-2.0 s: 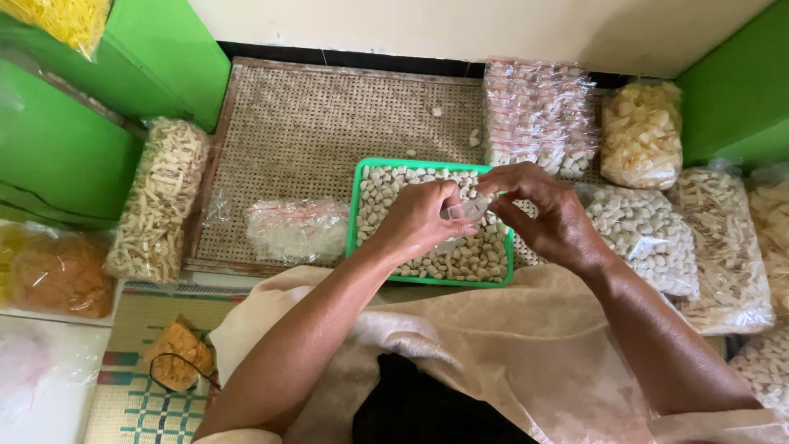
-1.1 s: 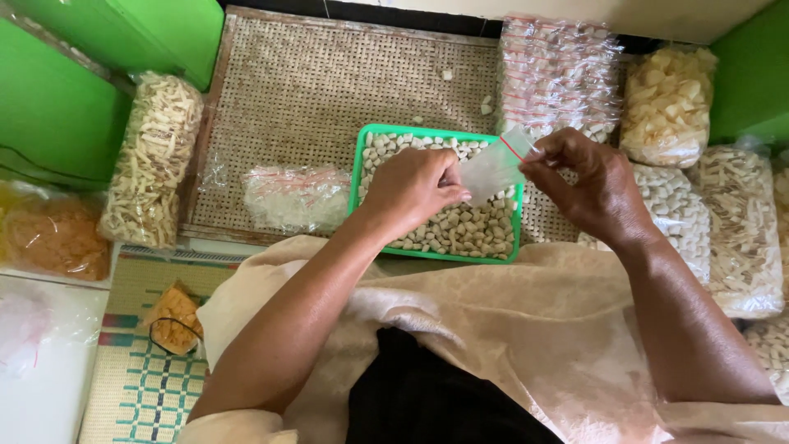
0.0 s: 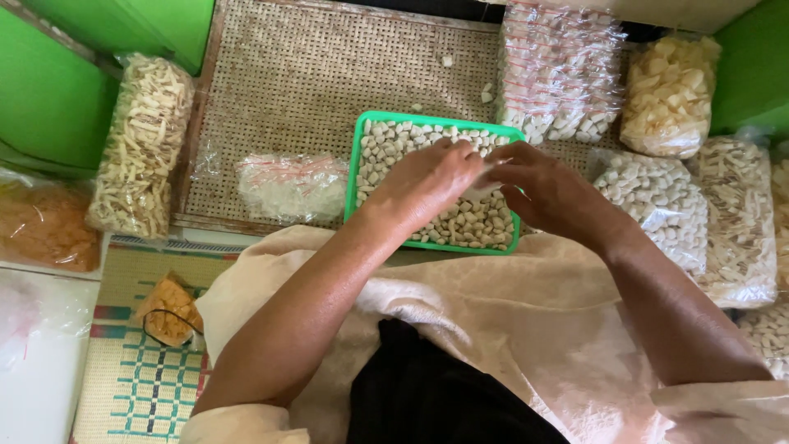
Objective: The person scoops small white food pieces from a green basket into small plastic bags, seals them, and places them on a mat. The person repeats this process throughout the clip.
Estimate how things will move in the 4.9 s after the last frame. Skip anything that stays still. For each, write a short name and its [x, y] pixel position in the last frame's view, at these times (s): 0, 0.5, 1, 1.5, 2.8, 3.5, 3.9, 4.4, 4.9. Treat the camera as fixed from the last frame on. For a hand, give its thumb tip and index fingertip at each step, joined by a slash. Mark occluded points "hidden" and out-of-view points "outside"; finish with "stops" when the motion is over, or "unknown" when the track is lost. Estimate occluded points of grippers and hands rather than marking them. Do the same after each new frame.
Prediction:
small clear zip bag with red seal: [482, 183] [453, 157] [442, 157] [443, 158] [469, 172] [484, 152] [478, 151] [465, 147] [466, 151]
small white food piece: hidden hidden hidden [488, 179] [475, 155] [463, 173] [456, 175] [447, 170] [449, 174]
left hand: [449, 173]/[462, 175] [402, 157]/[421, 159] [394, 157]/[412, 153] [397, 158]/[412, 157] [453, 161]/[454, 166] [461, 150]/[451, 153] [453, 145]/[443, 149] [443, 144]/[433, 147] [443, 148]/[434, 150]
right hand: [505, 190]/[485, 185] [477, 244]/[472, 201] [464, 185]/[465, 171] [488, 180]/[484, 171] [480, 162]/[482, 156] [480, 186]/[483, 160] [474, 183]/[483, 163] [501, 222]/[505, 215] [488, 231]/[488, 220]

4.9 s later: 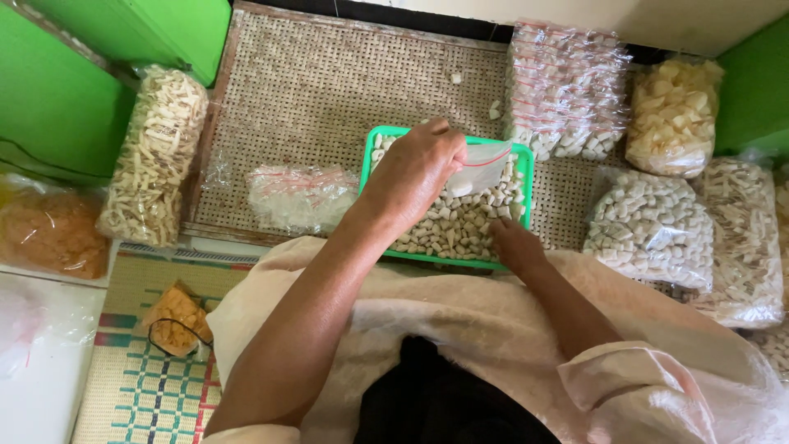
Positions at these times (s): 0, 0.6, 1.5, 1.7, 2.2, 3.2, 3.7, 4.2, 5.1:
small clear zip bag with red seal: [478, 166] [473, 175] [469, 187] [469, 187] [465, 178] [464, 158] [461, 157] [470, 163] [469, 172]
small white food piece: hidden [520, 145] [474, 166] hidden hidden hidden hidden hidden hidden
small white food piece: hidden hidden hidden hidden hidden hidden hidden [502, 167] [509, 137]
left hand: [456, 163]/[448, 165] [452, 169]/[447, 176] [458, 173]/[454, 175] [459, 170]/[455, 177] [451, 168]/[451, 174] [440, 161]/[437, 162] [435, 162]/[432, 163] [444, 162]/[444, 168] [450, 169]/[445, 174]
right hand: [493, 244]/[493, 233] [519, 147]/[524, 135] [489, 164]/[475, 167] [498, 173]/[465, 170] [486, 181]/[465, 175] [496, 226]/[493, 221] [486, 240]/[485, 232] [510, 173]/[501, 160] [521, 139]/[514, 130]

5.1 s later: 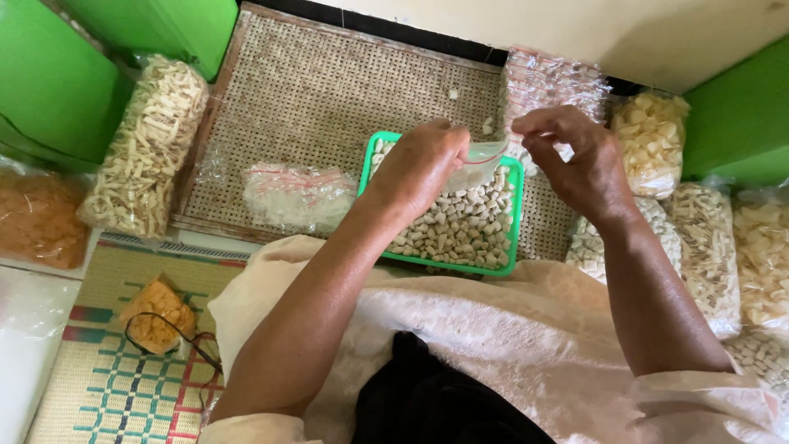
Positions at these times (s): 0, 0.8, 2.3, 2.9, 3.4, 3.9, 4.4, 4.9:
small clear zip bag with red seal: [475, 166] [475, 150] [473, 164] [472, 162] [475, 174] [474, 182] [475, 169] [470, 162]
small white food piece: hidden hidden hidden [490, 206] [497, 141] [478, 163] hidden hidden
left hand: [457, 164]/[453, 167] [449, 153]/[443, 154] [449, 161]/[447, 163] [450, 161]/[446, 164] [456, 174]/[456, 173] [455, 177]/[457, 175] [453, 167]/[454, 169] [445, 163]/[441, 162]
right hand: [524, 138]/[519, 129] [496, 173]/[496, 164] [482, 237]/[474, 222] [485, 210]/[491, 200] [495, 153]/[507, 133] [490, 161]/[484, 164] [485, 185]/[484, 163] [487, 226]/[483, 225]

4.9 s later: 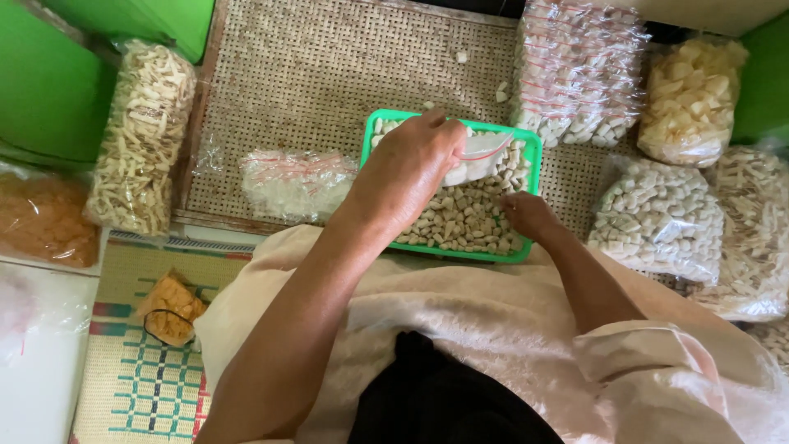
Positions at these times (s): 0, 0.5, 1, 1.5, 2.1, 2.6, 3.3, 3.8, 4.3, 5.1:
small clear zip bag with red seal: [477, 158] [477, 158] [505, 166] [512, 177] [508, 178] [508, 200] [514, 191] [511, 191] [494, 176] [487, 179]
small white food piece: hidden hidden hidden hidden [545, 155] [519, 181] hidden hidden hidden hidden
left hand: [449, 159]/[444, 161] [447, 160]/[442, 162] [474, 168]/[467, 166] [482, 177]/[479, 175] [482, 172]/[480, 174] [493, 186]/[492, 189] [491, 185]/[488, 185] [485, 181]/[482, 182] [458, 173]/[453, 175] [451, 173]/[448, 174]
right hand: [505, 206]/[501, 204] [498, 211]/[497, 203] [478, 221]/[486, 213] [475, 220]/[479, 214] [555, 170]/[565, 149] [526, 179]/[528, 173] [508, 210]/[518, 182] [487, 204]/[495, 175] [500, 218]/[495, 204] [477, 225]/[482, 218]

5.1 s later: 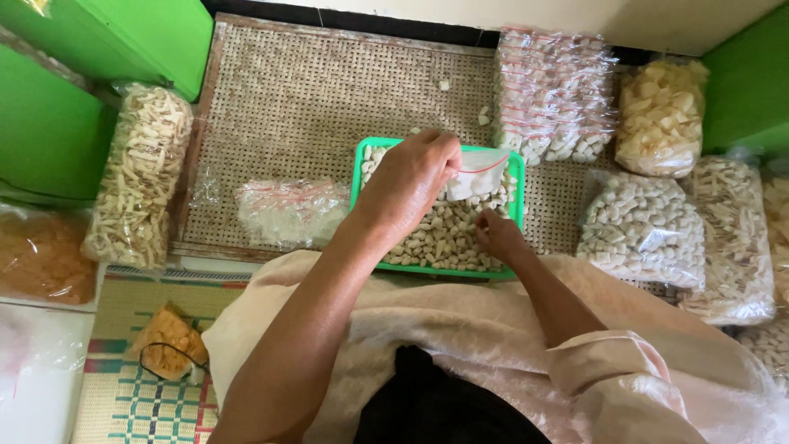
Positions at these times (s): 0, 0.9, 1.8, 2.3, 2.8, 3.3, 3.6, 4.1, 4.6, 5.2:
small clear zip bag with red seal: [478, 174] [479, 185] [476, 193] [485, 181] [480, 193] [494, 211] [599, 114] [597, 138] [588, 145] [585, 148]
small white food piece: hidden [509, 154] [479, 175] hidden hidden hidden hidden hidden hidden hidden
left hand: [446, 172]/[444, 171] [456, 180]/[455, 181] [462, 183]/[465, 183] [463, 181]/[460, 179] [470, 191]/[490, 141] [487, 207]/[485, 201] [473, 182]/[483, 140] [462, 180]/[472, 163] [470, 167]/[479, 155] [462, 174]/[472, 163]
right hand: [474, 230]/[477, 223] [517, 162]/[521, 138] [496, 173]/[473, 171] [498, 200]/[491, 130] [495, 193]/[493, 172] [499, 205]/[504, 200] [628, 98]/[632, 94] [623, 134]/[619, 127] [600, 144]/[599, 144] [595, 142]/[596, 140]

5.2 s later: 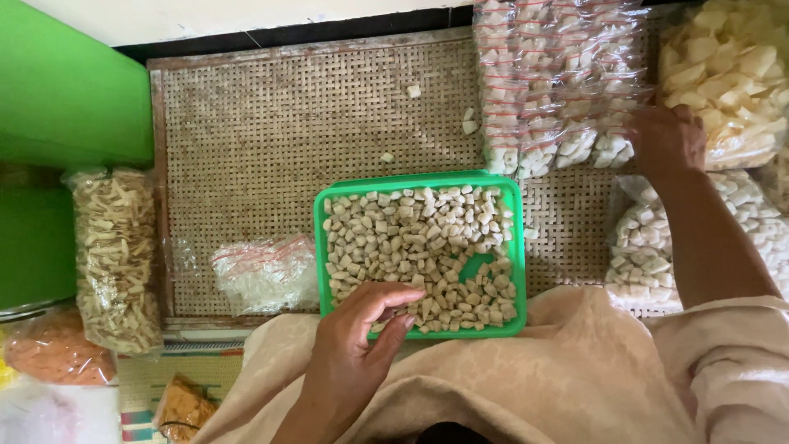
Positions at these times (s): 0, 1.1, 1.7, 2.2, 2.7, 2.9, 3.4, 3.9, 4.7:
small clear zip bag with red seal: [614, 142] [620, 102] stops
small clear zip bag with red seal: hidden hidden hidden hidden hidden [328, 228] [323, 227] [325, 224] [348, 212]
left hand: [407, 316]/[421, 294] [351, 287]/[353, 284] [333, 228]/[310, 224] [334, 235]/[313, 228] [330, 235]/[312, 227] [325, 232]/[310, 229] [312, 227]/[311, 229] [323, 229]/[320, 235] [348, 194]/[329, 194]
right hand: [626, 134]/[629, 128] [666, 274]/[646, 234] [757, 291]/[740, 261] [768, 289]/[744, 254] unknown

